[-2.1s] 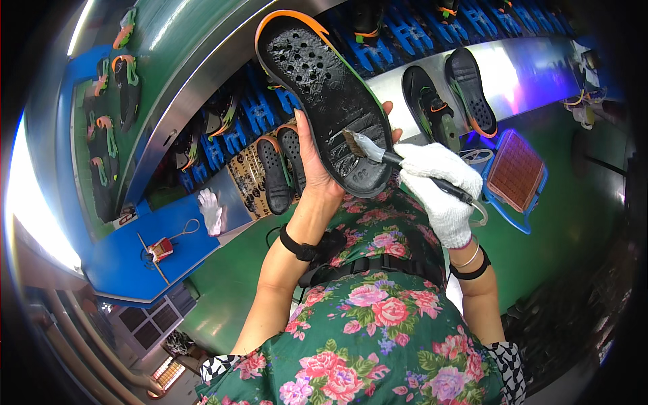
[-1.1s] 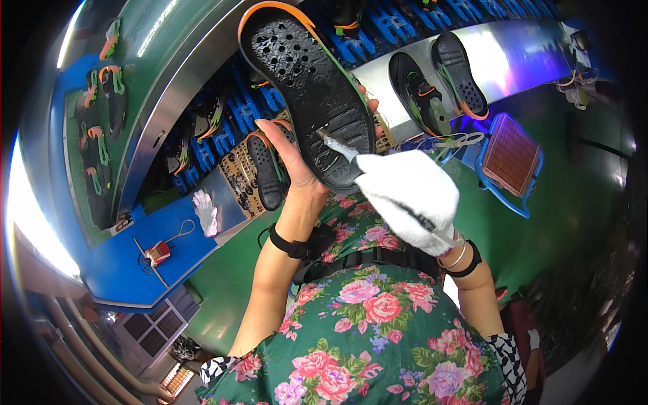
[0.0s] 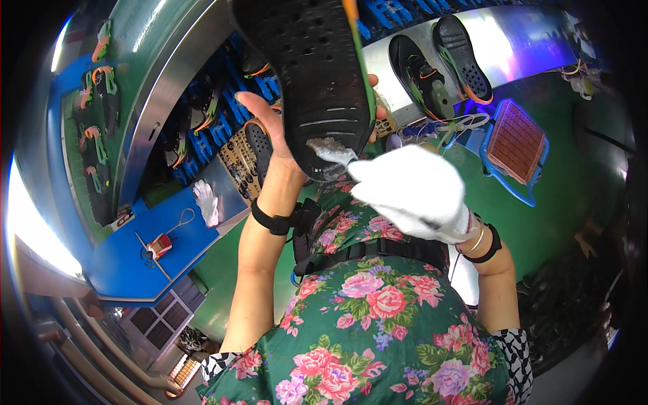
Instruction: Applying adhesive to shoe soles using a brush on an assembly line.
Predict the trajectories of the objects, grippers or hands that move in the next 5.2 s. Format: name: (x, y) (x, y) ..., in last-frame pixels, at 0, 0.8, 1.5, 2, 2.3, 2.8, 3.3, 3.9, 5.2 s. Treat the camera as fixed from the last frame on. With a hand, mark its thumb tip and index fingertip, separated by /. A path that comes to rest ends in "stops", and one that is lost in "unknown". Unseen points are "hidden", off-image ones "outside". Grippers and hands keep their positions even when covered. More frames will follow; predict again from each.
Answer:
glue brush with feed tube: (356, 164) (356, 180) (354, 167) (359, 136) (427, 154) (375, 133) (380, 130) (384, 140) (347, 129)
black sole with orange heel: (312, 76) (395, 97) (359, 76) (341, 91) (260, 90) (128, 43) stops
left hand: (228, 99)/(343, 59) (289, 56)/(369, 85) (270, 67)/(358, 73) (269, 96)/(351, 89) (189, 144)/(286, 75) (125, 86)/(158, 33) unknown
right hand: (373, 196)/(359, 187) (382, 215)/(361, 212) (379, 185)/(375, 176) (368, 165)/(353, 151) (443, 167)/(448, 156) (384, 136)/(380, 123) (391, 133)/(387, 120) (396, 142)/(392, 129) (373, 155)/(377, 142)

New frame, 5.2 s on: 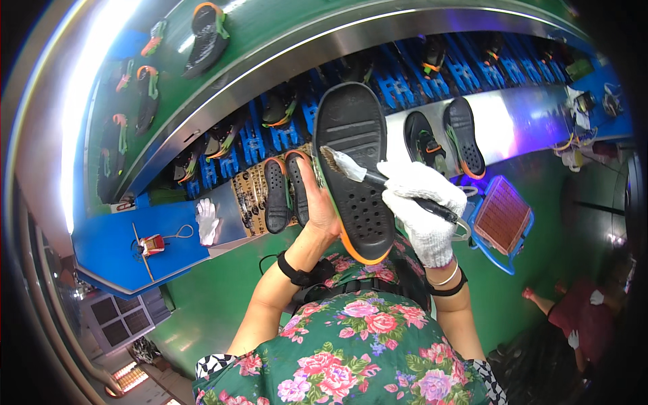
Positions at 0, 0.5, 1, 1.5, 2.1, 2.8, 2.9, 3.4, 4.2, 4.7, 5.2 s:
glue brush with feed tube: (373, 178) (371, 138) (372, 142) (355, 169) (367, 174) (360, 201) (355, 209) (369, 203) (370, 215) (378, 222) (376, 229)
black sole with orange heel: (353, 172) (353, 172) (354, 170) (357, 157) (351, 154) (346, 146) (340, 148) (345, 143) (350, 142) (353, 145) (363, 148)
left hand: (293, 159)/(352, 145) (300, 167)/(348, 142) (313, 168)/(354, 146) (310, 167)/(363, 148) (309, 167)/(378, 162) (290, 159)/(375, 168) (287, 156)/(373, 165) (319, 158)/(364, 156) (302, 154)/(362, 150) (314, 149)/(367, 158) (317, 152)/(373, 162)
right hand: (387, 201)/(393, 191) (381, 193)/(379, 181) (376, 200)/(367, 177) (362, 210)/(356, 188) (373, 213)/(364, 198) (368, 238)/(362, 224) (372, 239)/(368, 223) (379, 238)/(375, 225) (383, 245)/(380, 234) (390, 246)/(390, 233) (390, 253)/(389, 244)

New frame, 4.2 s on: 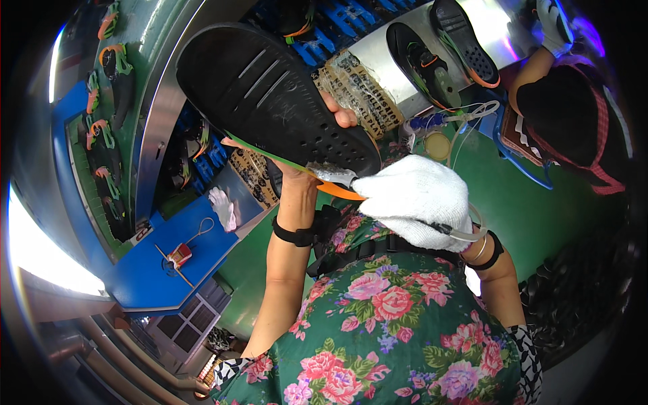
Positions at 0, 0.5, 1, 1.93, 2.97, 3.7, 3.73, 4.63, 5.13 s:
glue brush with feed tube: (352, 181) (366, 188) (366, 195) (380, 190) (364, 208) (375, 198) (372, 203) (366, 196) (360, 204)
black sole with orange heel: (278, 109) (279, 112) (288, 110) (286, 105) (295, 101) (274, 116) (274, 115) (328, 101) (355, 110)
left hand: (243, 139)/(318, 101) (254, 129)/(326, 110) (255, 132)/(336, 112) (243, 134)/(334, 100) (277, 134)/(336, 91) (277, 136)/(332, 111) (281, 134)/(332, 112) (244, 90)/(356, 67) (280, 79)/(381, 92)
right hand: (380, 213)/(369, 206) (390, 212)/(383, 200) (392, 219)/(387, 213) (401, 218)/(401, 212) (386, 241)/(378, 241) (394, 227)/(387, 223) (393, 227)/(386, 224) (390, 225)/(375, 219) (381, 243)/(368, 239)

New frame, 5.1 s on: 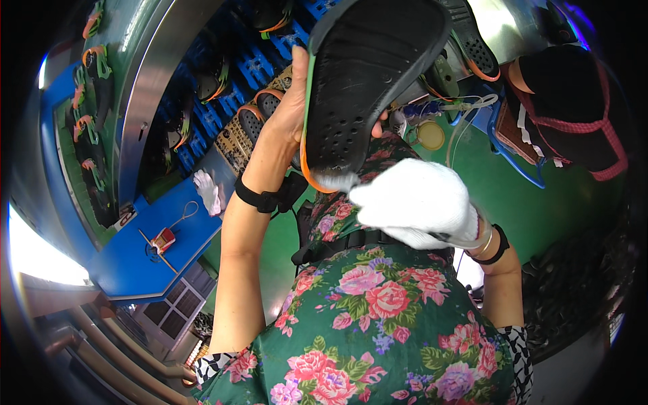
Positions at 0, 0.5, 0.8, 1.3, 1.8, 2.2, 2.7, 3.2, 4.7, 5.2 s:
glue brush with feed tube: (354, 185) (344, 202) (355, 126) (343, 146) (331, 126) (283, 103) (312, 85) (301, 131) (348, 157) (328, 216)
black sole with orange heel: (354, 86) (342, 102) (309, 111) (309, 123) (306, 110) (326, 83) (309, 90) (292, 73) (291, 73) (279, 78)
left hand: (275, 48)/(383, 70) (292, 55)/(368, 86) (276, 108)/(313, 98) (255, 127)/(294, 105) (263, 120)/(341, 86) (303, 128)/(351, 114) (279, 109)/(347, 87) (269, 92)/(353, 63) (231, 106)/(332, 46) (224, 111)/(337, 65)
right hand: (376, 230)/(362, 224) (370, 220)/(364, 216) (366, 155)/(361, 142) (351, 184)/(341, 173) (361, 183)/(339, 166) (319, 165)/(287, 149) (343, 151)/(320, 120) (335, 174)/(310, 162) (373, 193)/(361, 184) (359, 235)/(347, 224)

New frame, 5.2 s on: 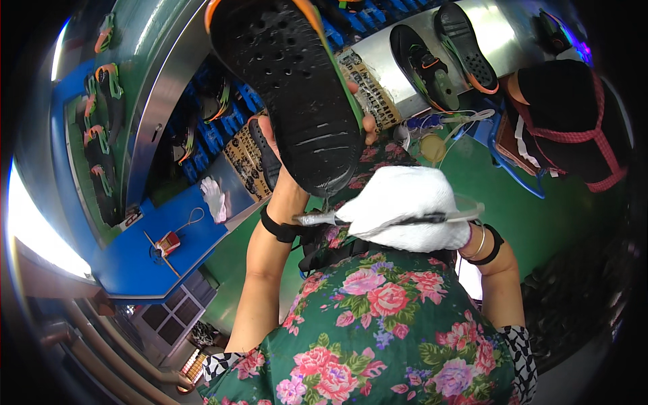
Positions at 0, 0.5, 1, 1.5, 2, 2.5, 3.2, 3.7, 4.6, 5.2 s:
glue brush with feed tube: (338, 218) (334, 220) (349, 181) (348, 199) (325, 187) (356, 136) (331, 152) (362, 142) (358, 116) (360, 132)
black sole with orange heel: (296, 91) (343, 95) (372, 113) (373, 120) (343, 85) (345, 82) (306, 75) (131, 41) (136, 21) (136, 21)
left hand: (244, 118)/(347, 81) (260, 118)/(327, 100) (305, 105)/(339, 109) (322, 104)/(351, 109) (271, 86)/(323, 74) (285, 91)/(332, 73) (275, 91)/(336, 77) (98, 97)/(140, 14) unknown
right hand: (366, 236)/(356, 225) (369, 246)/(353, 241) (377, 213)/(354, 213) (375, 229)/(357, 223) (353, 210)/(339, 204) (379, 146)/(371, 135) (350, 173)/(344, 164) (379, 145)/(369, 126) (369, 121)/(363, 111) (369, 136)/(360, 123)

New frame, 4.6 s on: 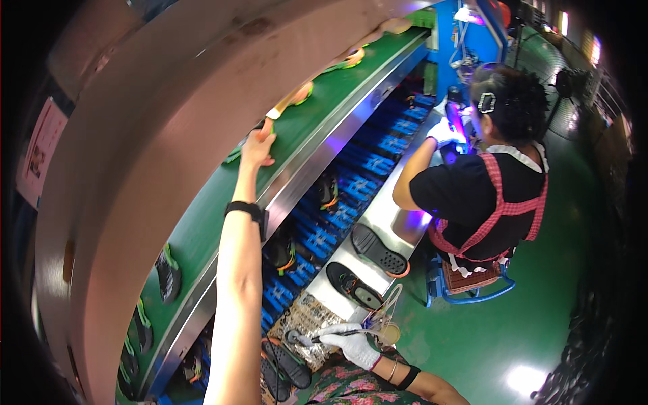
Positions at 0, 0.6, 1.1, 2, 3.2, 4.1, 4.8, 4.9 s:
glue brush with feed tube: (316, 338) (318, 348) (307, 338) (275, 333) (291, 338) (299, 360) (310, 357) (309, 360)
black sole with orange heel: (246, 145) (207, 257) (280, 331) (295, 332) (291, 330) (279, 333) (271, 332) (273, 329)
left hand: (275, 134)/(267, 133) (192, 283)/(191, 275) (284, 344)/(297, 326) (271, 346)/(304, 325) (267, 345)/(298, 321) (258, 346)/(312, 334) (244, 345)/(294, 326) (242, 344)/(293, 323)
right hand: (324, 339)/(319, 334) (324, 349)/(317, 343) (322, 342)/(315, 335) (300, 355)/(282, 342) (313, 357)/(299, 348) (320, 373)/(308, 365) (330, 370)/(319, 363) (327, 374)/(316, 369)

